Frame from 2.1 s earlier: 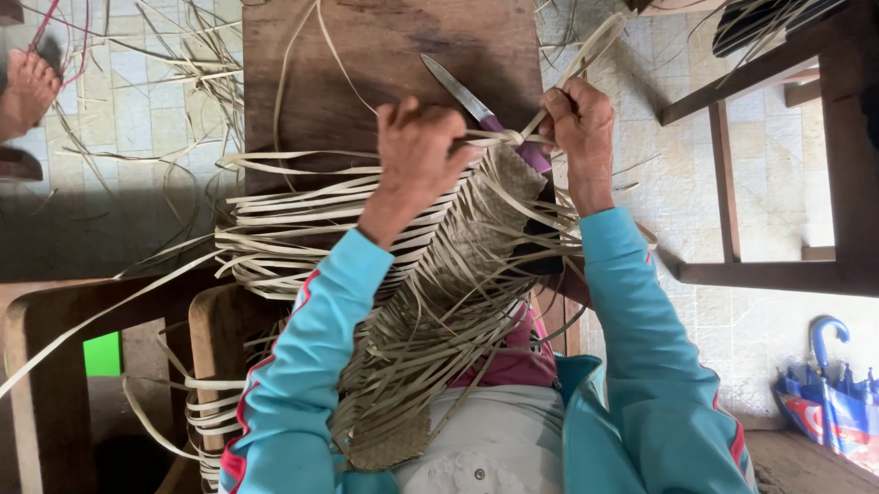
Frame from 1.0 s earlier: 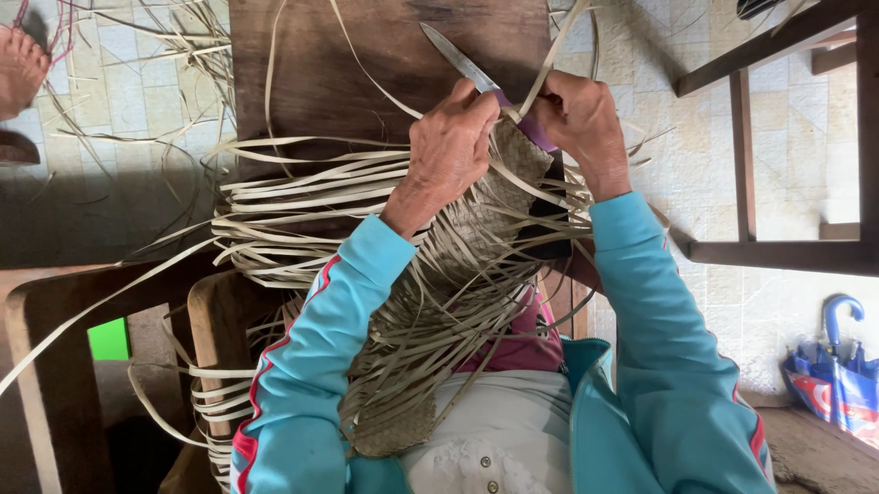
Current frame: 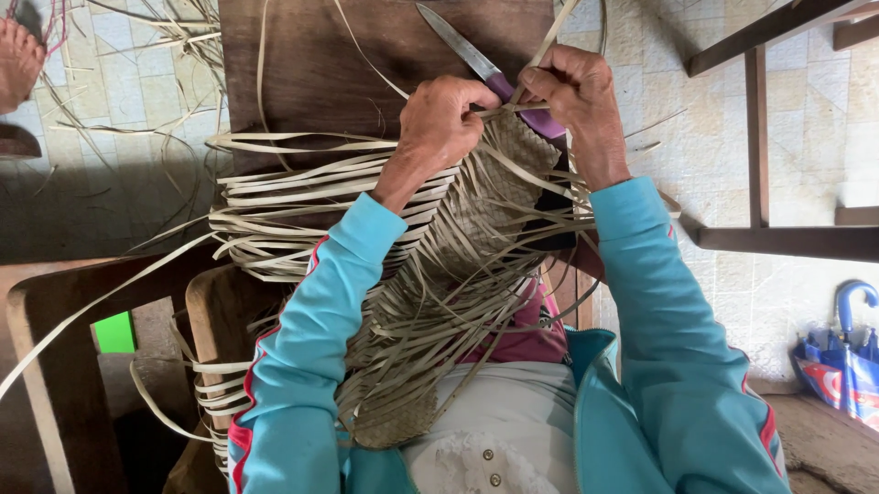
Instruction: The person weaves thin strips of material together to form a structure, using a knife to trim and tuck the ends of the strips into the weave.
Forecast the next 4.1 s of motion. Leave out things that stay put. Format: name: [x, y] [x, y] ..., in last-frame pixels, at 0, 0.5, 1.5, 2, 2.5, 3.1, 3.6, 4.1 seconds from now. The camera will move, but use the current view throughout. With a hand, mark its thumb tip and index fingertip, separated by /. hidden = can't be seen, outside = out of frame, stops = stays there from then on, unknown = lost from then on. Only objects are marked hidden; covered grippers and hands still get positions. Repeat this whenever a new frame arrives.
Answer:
woven straw piece with loose strips: [450, 250] [453, 249] [441, 255] [425, 263] [438, 268] [446, 282] [440, 282] [445, 276]
knife with purple handle: [492, 75] [492, 75] [508, 55] [469, 99] stops
left hand: [466, 115]/[498, 103] [489, 107]/[499, 99] [499, 103]/[471, 110] [429, 165]/[428, 173] [442, 175]/[437, 168] [449, 186]/[453, 168] [453, 186]/[453, 167] [461, 188]/[458, 169]
right hand: [521, 74]/[519, 84] [526, 66]/[526, 83] [496, 58]/[511, 108] [515, 113]/[522, 124] [459, 198]/[496, 160] [446, 211]/[487, 214] [453, 215]/[469, 213] [476, 203]/[475, 216]

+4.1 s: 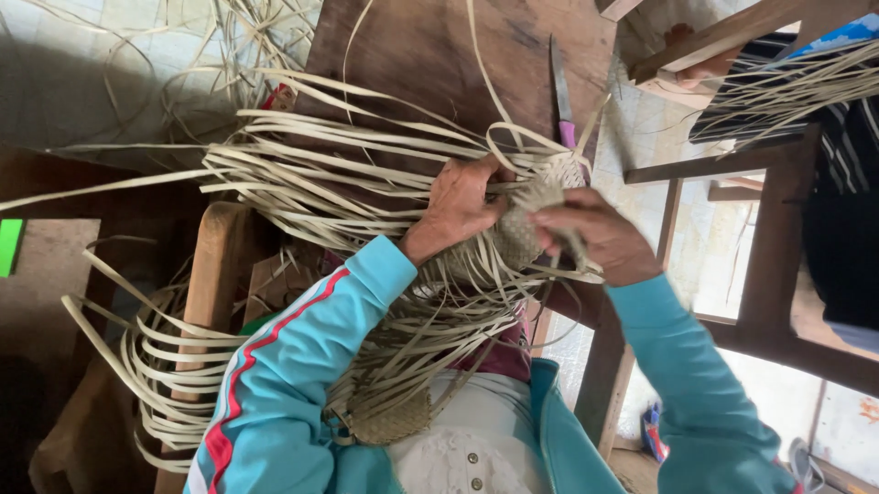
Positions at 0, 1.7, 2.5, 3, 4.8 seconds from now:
woven straw piece with loose strips: [474, 272] [485, 254] [488, 272] [469, 271] [464, 286]
left hand: [503, 199]/[507, 182] [488, 181]/[485, 180] [489, 177]/[492, 176] [477, 168]/[481, 170] [478, 208]/[481, 206]
right hand: [542, 213]/[534, 224] [579, 17]/[581, 39] [527, 228]/[531, 226] [459, 388]/[446, 352] [562, 44]/[557, 57]

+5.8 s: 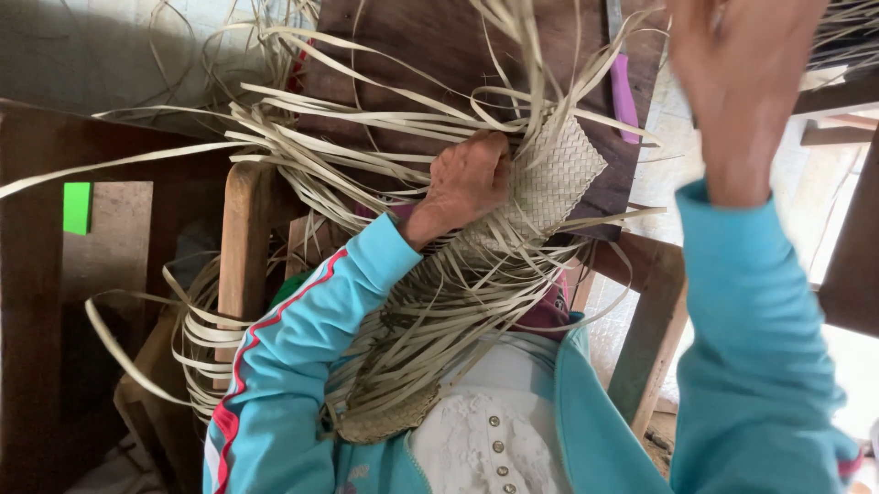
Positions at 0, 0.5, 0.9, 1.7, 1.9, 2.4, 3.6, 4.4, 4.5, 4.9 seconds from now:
woven straw piece with loose strips: [481, 254] [486, 257] [487, 257] [493, 255] [495, 257] [497, 245] [473, 219] [492, 195] [497, 190] [517, 191]
left hand: [486, 166]/[498, 172] [496, 159]/[502, 167] [502, 165]/[501, 162] [508, 163]/[504, 164] [507, 164]/[500, 162] [505, 151]/[500, 159] [497, 107]/[493, 128] [531, 115]/[525, 107] [540, 107]/[527, 99] [549, 103]/[539, 73]

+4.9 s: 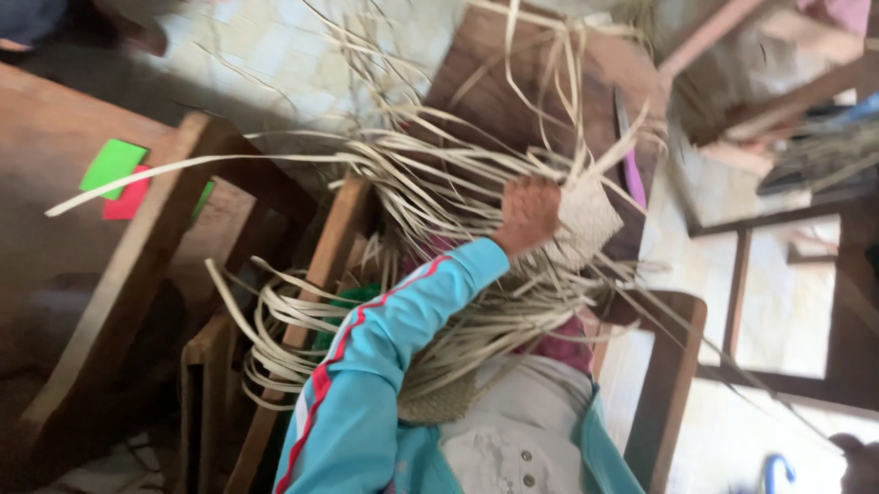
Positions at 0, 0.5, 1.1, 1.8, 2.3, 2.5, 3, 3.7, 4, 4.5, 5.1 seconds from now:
left hand: [552, 212]/[545, 190] [545, 214]/[541, 217] [551, 211]/[547, 203] [552, 197]/[540, 204] [560, 194]/[538, 203] [566, 214]/[557, 212] [566, 226]/[563, 213] [539, 205]/[540, 209] [541, 190]/[540, 200] [545, 195]/[548, 202] [547, 198]/[548, 203]

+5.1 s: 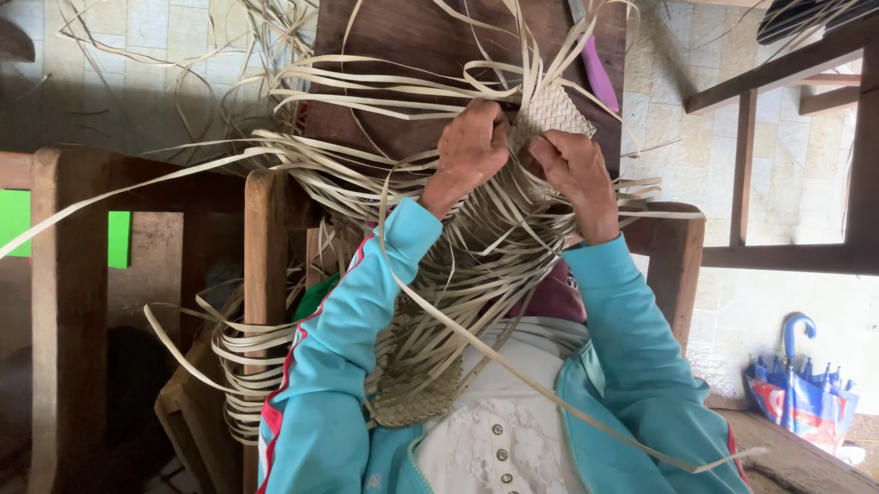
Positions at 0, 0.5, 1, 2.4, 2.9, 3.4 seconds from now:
knife with purple handle: [586, 38] [586, 38] [586, 38] [586, 38] [582, 18] [685, 55]
left hand: [498, 125]/[500, 131] [510, 123]/[511, 131] [512, 137]/[509, 126] [509, 123]/[495, 132] stops
right hand: [540, 145]/[542, 162] [521, 145]/[522, 155] [533, 103]/[538, 117] unknown

